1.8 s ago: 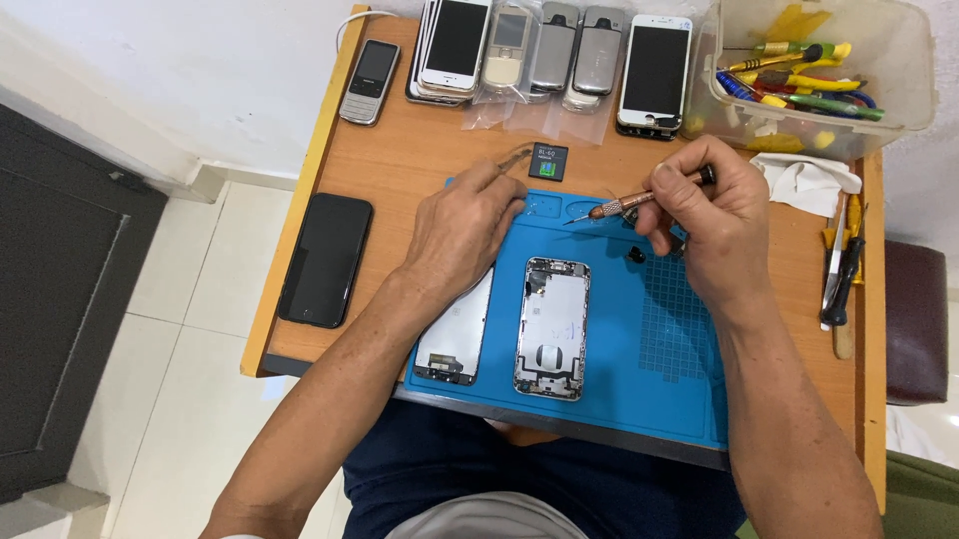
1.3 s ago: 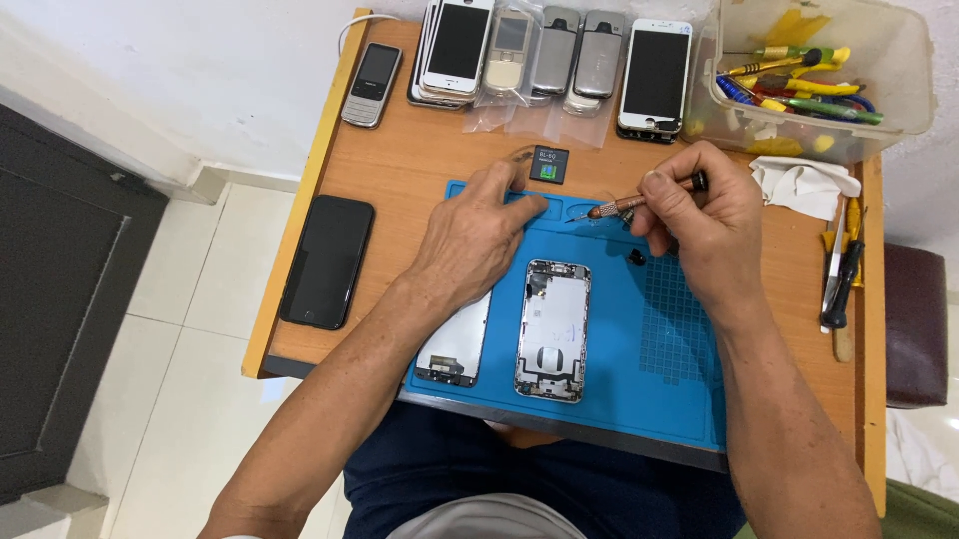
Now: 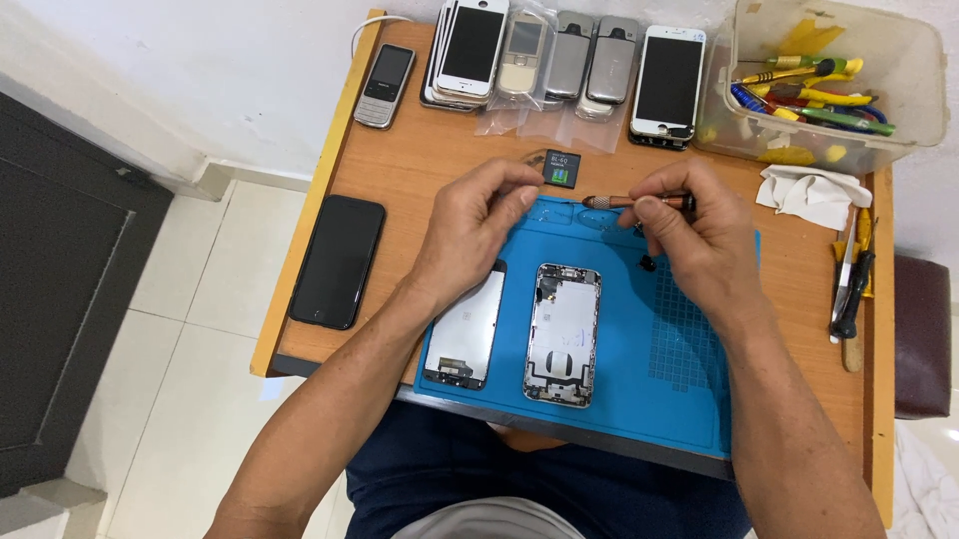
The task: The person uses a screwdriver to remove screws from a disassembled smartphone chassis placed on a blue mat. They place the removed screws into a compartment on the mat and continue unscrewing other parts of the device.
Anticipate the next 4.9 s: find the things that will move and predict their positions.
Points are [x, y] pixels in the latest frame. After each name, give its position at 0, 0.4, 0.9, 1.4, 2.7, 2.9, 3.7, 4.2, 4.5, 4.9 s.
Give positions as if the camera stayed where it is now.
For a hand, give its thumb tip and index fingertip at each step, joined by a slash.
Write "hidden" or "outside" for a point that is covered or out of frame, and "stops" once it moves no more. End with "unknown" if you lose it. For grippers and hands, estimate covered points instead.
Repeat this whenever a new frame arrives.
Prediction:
copper precision screwdriver: [626, 201] [646, 204] [646, 203] [643, 205] [641, 208] [640, 208] [637, 205] [646, 208] [642, 241] [629, 251]
left hand: [531, 188]/[544, 179] [553, 196]/[570, 209] [555, 202]/[567, 215] [556, 206]/[563, 218] [552, 203]/[559, 216] [552, 202]/[559, 215] [550, 199]/[560, 213] [547, 197]/[559, 209] [550, 230]/[551, 229] [549, 266]/[552, 261]
right hand: [642, 198]/[637, 195] [673, 193]/[667, 195] [672, 192]/[669, 194] [669, 195]/[666, 196] [664, 199]/[660, 201] [663, 202]/[659, 202] [662, 198]/[658, 198] [667, 198]/[666, 202] [653, 231]/[651, 238] [638, 244]/[636, 251]

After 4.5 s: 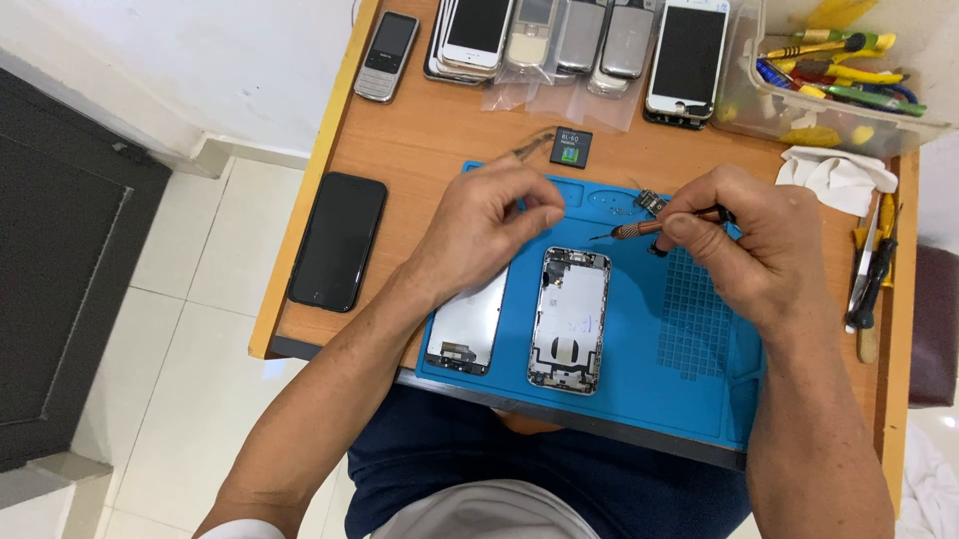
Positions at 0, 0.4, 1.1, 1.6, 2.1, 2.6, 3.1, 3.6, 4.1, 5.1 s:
copper precision screwdriver: [656, 225] [642, 236] [640, 237] [631, 242] [621, 235] [634, 225] [636, 227] [612, 222] [622, 228] [629, 231]
left hand: [559, 212]/[560, 211] [557, 250]/[560, 245] [557, 252]/[557, 247] stops
right hand: [669, 214]/[666, 222] [651, 228]/[648, 236] [648, 229]/[644, 239] [637, 238]/[638, 245] [602, 239]/[621, 241] [608, 231]/[632, 220] [602, 227]/[646, 231] [600, 221]/[626, 209] [626, 223]/[633, 211] [615, 226]/[651, 230]

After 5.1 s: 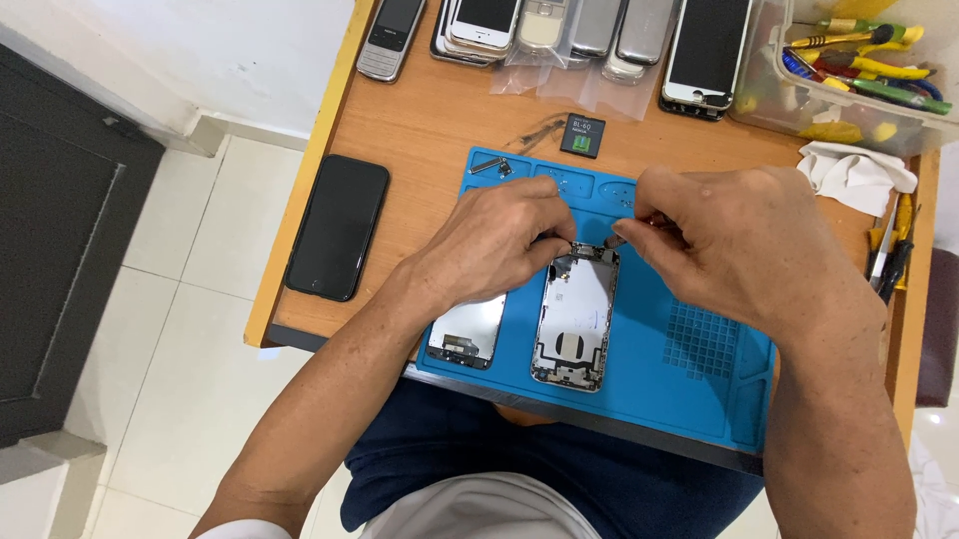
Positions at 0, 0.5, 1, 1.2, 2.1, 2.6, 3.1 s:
right hand: [630, 221]/[668, 226] [636, 229]/[648, 220] [621, 232]/[649, 217] [624, 231]/[645, 219] [619, 221]/[669, 222] [618, 221]/[653, 217] [628, 225]/[639, 210]

